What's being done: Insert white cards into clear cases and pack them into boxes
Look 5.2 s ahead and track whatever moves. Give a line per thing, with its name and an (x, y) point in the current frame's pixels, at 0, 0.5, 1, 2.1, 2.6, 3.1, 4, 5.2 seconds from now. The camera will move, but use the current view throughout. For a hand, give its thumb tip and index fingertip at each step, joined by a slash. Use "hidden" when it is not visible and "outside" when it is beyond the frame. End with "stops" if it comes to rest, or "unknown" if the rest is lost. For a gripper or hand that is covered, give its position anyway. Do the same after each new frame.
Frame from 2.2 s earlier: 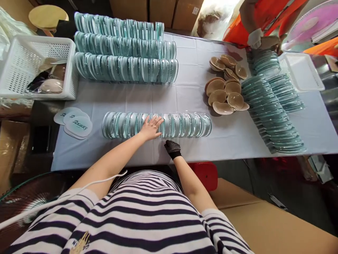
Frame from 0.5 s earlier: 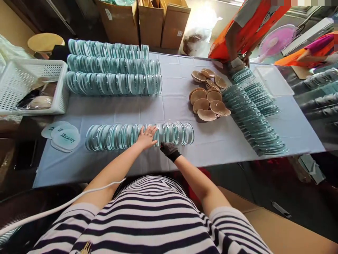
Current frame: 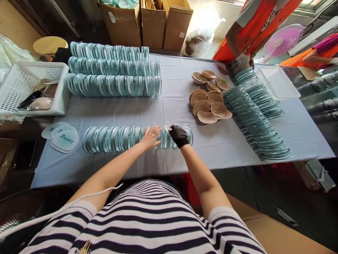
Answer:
stack of white oval cards: (62, 136) (62, 136) (62, 136) (62, 136) (62, 136) (62, 136) (62, 136) (70, 136)
left hand: (160, 142)/(161, 130) (164, 143)/(165, 131) (162, 144)/(164, 132) (171, 143)/(170, 131) (179, 146)/(182, 135) (179, 147)/(181, 135) (71, 152)/(62, 147) (81, 143)/(75, 137)
right hand: (169, 132)/(169, 130) (166, 133)/(166, 132) (166, 151)/(166, 152) (171, 155)/(171, 155) (181, 133)/(182, 131) (183, 153)/(183, 154) (105, 131)/(106, 131) (59, 131)/(67, 127)

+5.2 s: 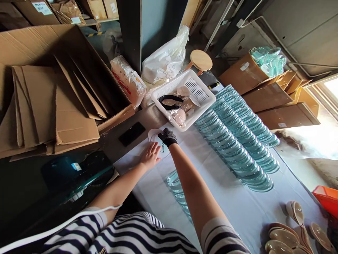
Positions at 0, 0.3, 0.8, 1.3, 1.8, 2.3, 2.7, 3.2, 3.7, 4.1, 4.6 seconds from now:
stack of white oval cards: (160, 144) (159, 143) (160, 144) (153, 151) (156, 155) (157, 151) (151, 156) (149, 160) (183, 215) outside outside
left hand: (160, 158)/(160, 146) (160, 158)/(161, 147) (162, 158)/(163, 147) (151, 147)/(147, 138) (143, 142)/(148, 140) (149, 148)/(147, 144) (145, 148)/(148, 143) (147, 153)/(151, 153) (179, 202)/(181, 196) outside outside
right hand: (159, 134)/(163, 132) (160, 134)/(165, 131) (163, 140)/(164, 139) (158, 150)/(158, 145) (161, 154)/(161, 152) (162, 147)/(165, 145) (155, 158)/(154, 150) (152, 164)/(150, 162) (198, 213)/(190, 205) outside outside

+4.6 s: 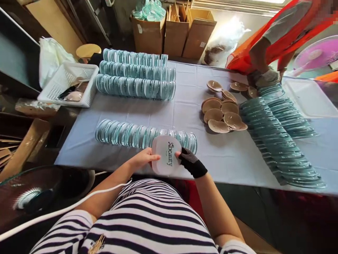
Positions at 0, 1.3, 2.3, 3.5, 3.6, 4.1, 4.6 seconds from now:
stack of white oval cards: (166, 155) (160, 145) (190, 127) (177, 129) (178, 124) (170, 122) (168, 123)
white oval logo card: hidden (171, 142) (193, 148) hidden hidden hidden hidden
white oval logo card: hidden hidden hidden (192, 133) (197, 140) (184, 148) hidden
left hand: (161, 159)/(162, 160) (161, 147)/(162, 147) (189, 129)/(189, 126) (180, 133)/(180, 132) (177, 127)/(177, 125) (169, 126)/(170, 122) (168, 126)/(169, 125)
right hand: (174, 154)/(171, 152) (176, 150)/(175, 151) (195, 154)/(194, 156) (193, 141)/(191, 140) (198, 150)/(198, 149) (182, 157)/(184, 157) (182, 150)/(183, 151)

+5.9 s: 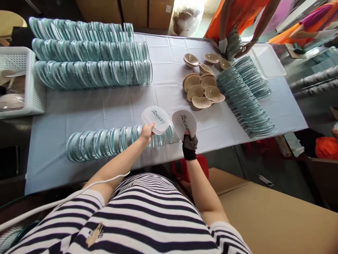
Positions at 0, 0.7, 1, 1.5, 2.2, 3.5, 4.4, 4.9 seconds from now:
stack of white oval cards: (156, 119) (153, 115) (153, 115) (154, 117) (141, 118) (142, 117) (128, 119) (131, 119)
white oval logo card: (184, 124) (167, 137) hidden hidden hidden hidden hidden hidden
white oval logo card: hidden hidden hidden hidden hidden hidden (157, 145) (147, 139)
left hand: (155, 122)/(155, 120) (153, 118)/(153, 115) (154, 118)/(153, 115) (154, 119)/(155, 117) (142, 120)/(142, 117) (143, 121)/(142, 117) (128, 121)/(127, 117) (131, 122)/(130, 117)
right hand: (185, 132)/(184, 130) (169, 143)/(170, 144) (166, 141)/(164, 141) (170, 125)/(170, 122) (170, 153)/(169, 150) (156, 136)/(156, 138) (162, 151)/(163, 148) (147, 148)/(151, 147)

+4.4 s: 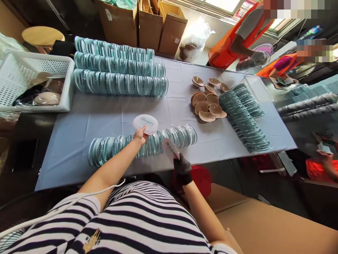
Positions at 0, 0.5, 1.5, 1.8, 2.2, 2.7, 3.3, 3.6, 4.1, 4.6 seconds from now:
stack of white oval cards: (146, 124) (148, 124) (149, 124) (142, 133) (137, 123) (138, 125) (138, 125) (138, 125) (133, 133) (128, 128)
white oval logo card: (171, 150) (159, 144) hidden hidden hidden hidden hidden hidden hidden hidden
white oval logo card: hidden hidden hidden (150, 130) (163, 146) (150, 146) hidden hidden hidden hidden
white oval logo card: hidden hidden hidden hidden hidden hidden hidden hidden (140, 130) (150, 160)
left hand: (146, 125)/(145, 122) (148, 126)/(147, 123) (149, 127)/(149, 124) (148, 134)/(148, 132) (138, 127)/(137, 124) (138, 128)/(137, 124) (138, 128)/(137, 124) (138, 128)/(137, 124) (139, 136)/(139, 134) (129, 130)/(128, 127)
right hand: (175, 155)/(175, 153) (160, 152)/(162, 152) (161, 140)/(160, 140) (155, 136)/(156, 130) (167, 155)/(168, 152) (151, 152)/(153, 151) (151, 151)/(150, 152) (149, 148)/(148, 151) (143, 139)/(145, 129) (155, 167)/(155, 163)

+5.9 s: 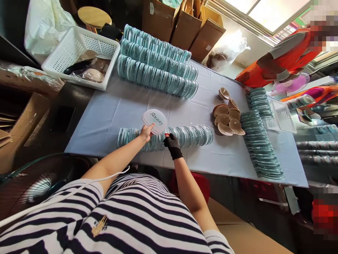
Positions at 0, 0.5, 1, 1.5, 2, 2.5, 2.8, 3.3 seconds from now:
stack of white oval cards: (155, 121) (156, 122) (150, 123) (143, 118) (142, 119) stops
white oval logo card: hidden hidden (159, 123) (158, 155) (153, 154) (151, 143) hidden hidden
left hand: (155, 123)/(153, 121) (156, 125)/(155, 124) (156, 127)/(155, 125) (144, 120)/(142, 116) (143, 120)/(142, 118) (144, 121)/(143, 119) stops
right hand: (165, 136)/(163, 136) (164, 129)/(168, 123) (163, 130)/(164, 125) (162, 162)/(162, 159) (155, 161)/(155, 158) (151, 149)/(151, 150) (150, 147)/(149, 149) unknown

